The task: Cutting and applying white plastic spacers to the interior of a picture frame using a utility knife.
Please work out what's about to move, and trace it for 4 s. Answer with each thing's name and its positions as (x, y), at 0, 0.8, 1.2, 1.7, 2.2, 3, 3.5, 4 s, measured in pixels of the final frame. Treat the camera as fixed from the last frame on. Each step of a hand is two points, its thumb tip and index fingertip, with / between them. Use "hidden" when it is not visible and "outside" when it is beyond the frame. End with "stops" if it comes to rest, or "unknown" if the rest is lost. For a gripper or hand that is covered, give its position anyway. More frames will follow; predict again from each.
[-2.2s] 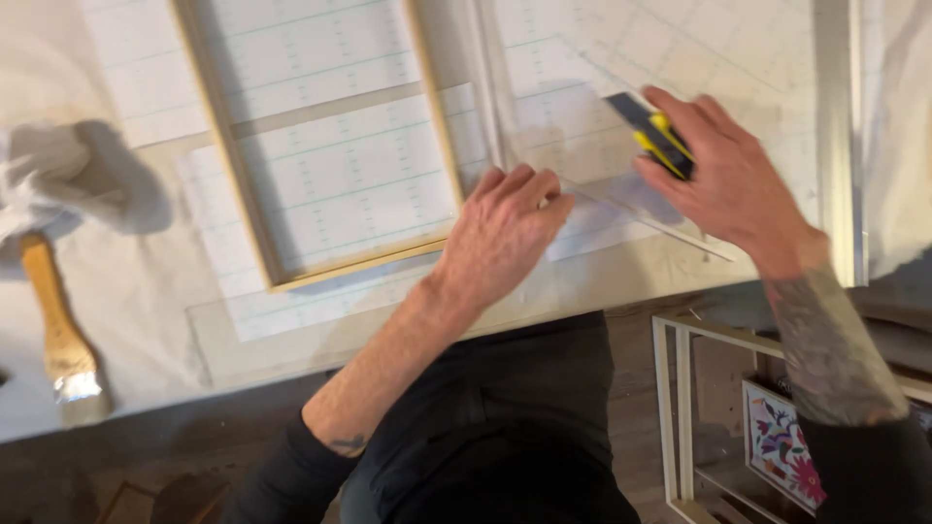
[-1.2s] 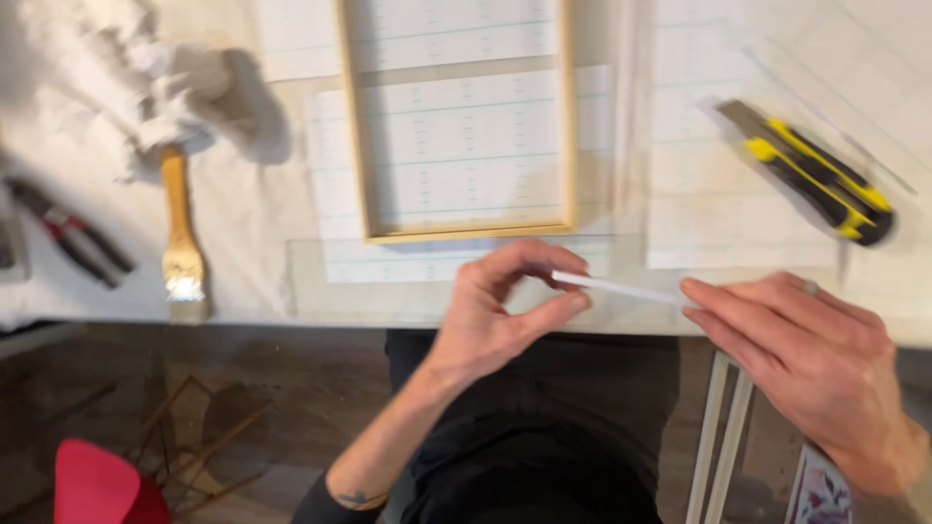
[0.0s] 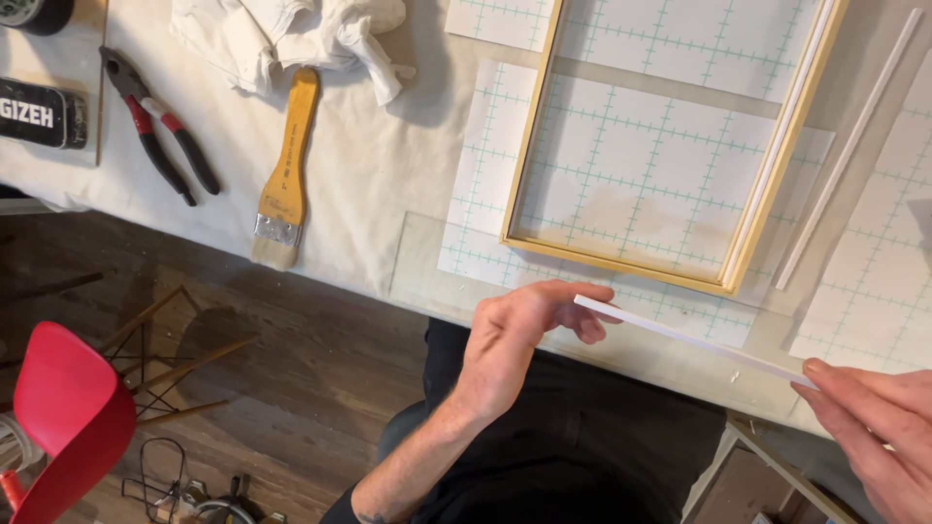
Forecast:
short white plastic spacer strip: (696, 342) (673, 307) (640, 279) (635, 270) (701, 289) (754, 315) (667, 287) (656, 294)
left hand: (530, 291)/(597, 300) (463, 313)/(457, 303) (532, 266)/(534, 200) (523, 246)/(557, 194) (666, 317)/(704, 283) (716, 328)/(734, 305) (711, 330)/(739, 312) (711, 327)/(727, 315)
right hand: (816, 391)/(823, 362) (799, 353)/(798, 322) (755, 328)/(756, 304) (736, 325)/(736, 292) (731, 325)/(731, 289) (780, 354)/(784, 324) outside outside

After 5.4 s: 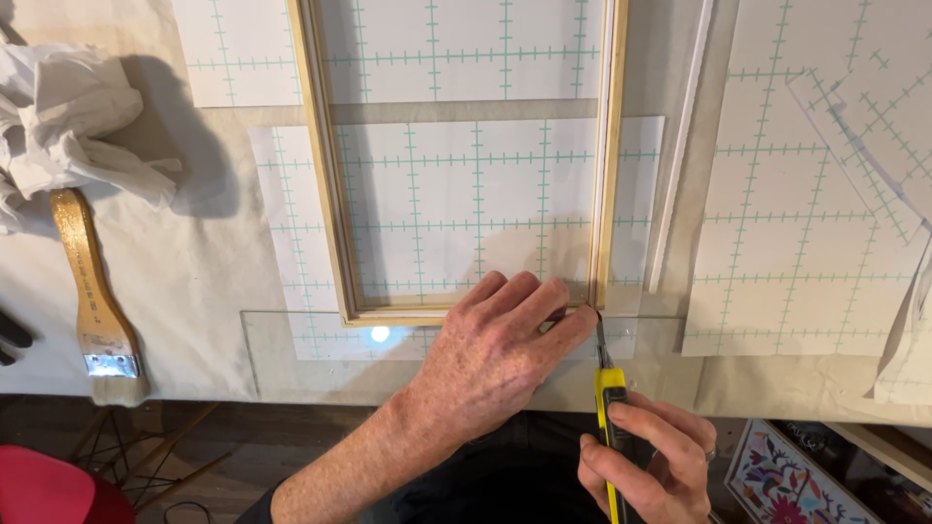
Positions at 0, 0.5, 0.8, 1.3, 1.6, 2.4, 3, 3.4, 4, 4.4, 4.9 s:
yellow and black utility knife: (613, 419) (615, 417) (615, 415) (610, 415) (612, 415) (763, 510) (809, 523) (653, 504) (619, 454) (612, 445) (607, 447)
short white plastic spacer strip: (495, 311) (494, 307) (491, 305) (494, 308) (490, 307) (486, 341) (506, 403) (517, 410) (506, 406) stops
left hand: (554, 344)/(574, 317) (557, 337)/(572, 314) (559, 332)/(574, 311) (556, 336)/(573, 312) (554, 344)/(573, 310) (568, 351)/(559, 341) (585, 433)/(610, 420) (572, 427)/(589, 411) (555, 424)/(574, 400) stops
right hand: (587, 428)/(593, 448) (585, 432)/(592, 450) (585, 431)/(592, 449) (586, 430)/(589, 446) (585, 425)/(594, 440) outside outside (640, 518)/(679, 500) (609, 490)/(624, 456) (601, 484)/(614, 447) (596, 486)/(611, 447)

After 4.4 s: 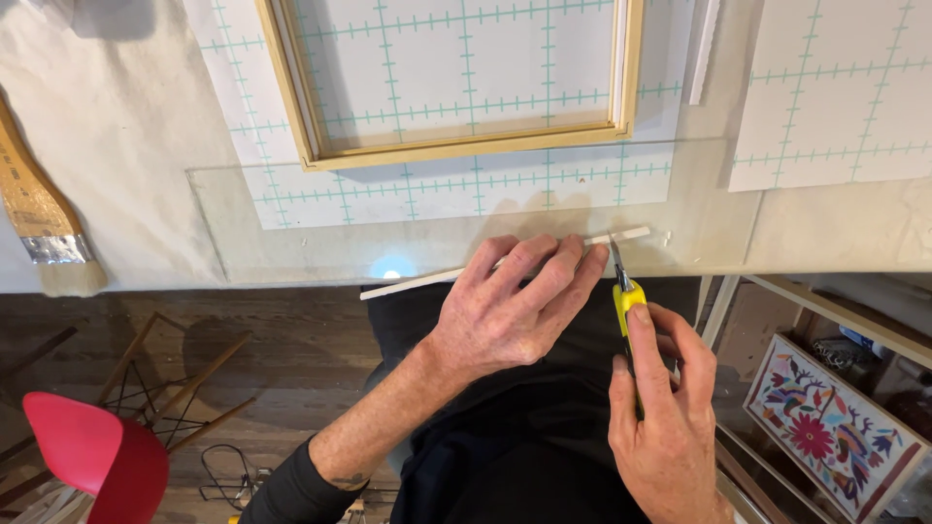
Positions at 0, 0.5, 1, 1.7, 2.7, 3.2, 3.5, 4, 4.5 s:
yellow and black utility knife: (631, 322) (625, 326) (627, 326) (622, 326) (623, 304) (623, 310) (621, 307) stops
right hand: (619, 361)/(635, 307) (613, 364)/(631, 309) (612, 365)/(636, 310) (611, 366)/(632, 308) (611, 376)/(635, 304) (612, 378)/(634, 306) (610, 374)/(629, 304) (609, 372)/(629, 302) (607, 367)/(625, 300)

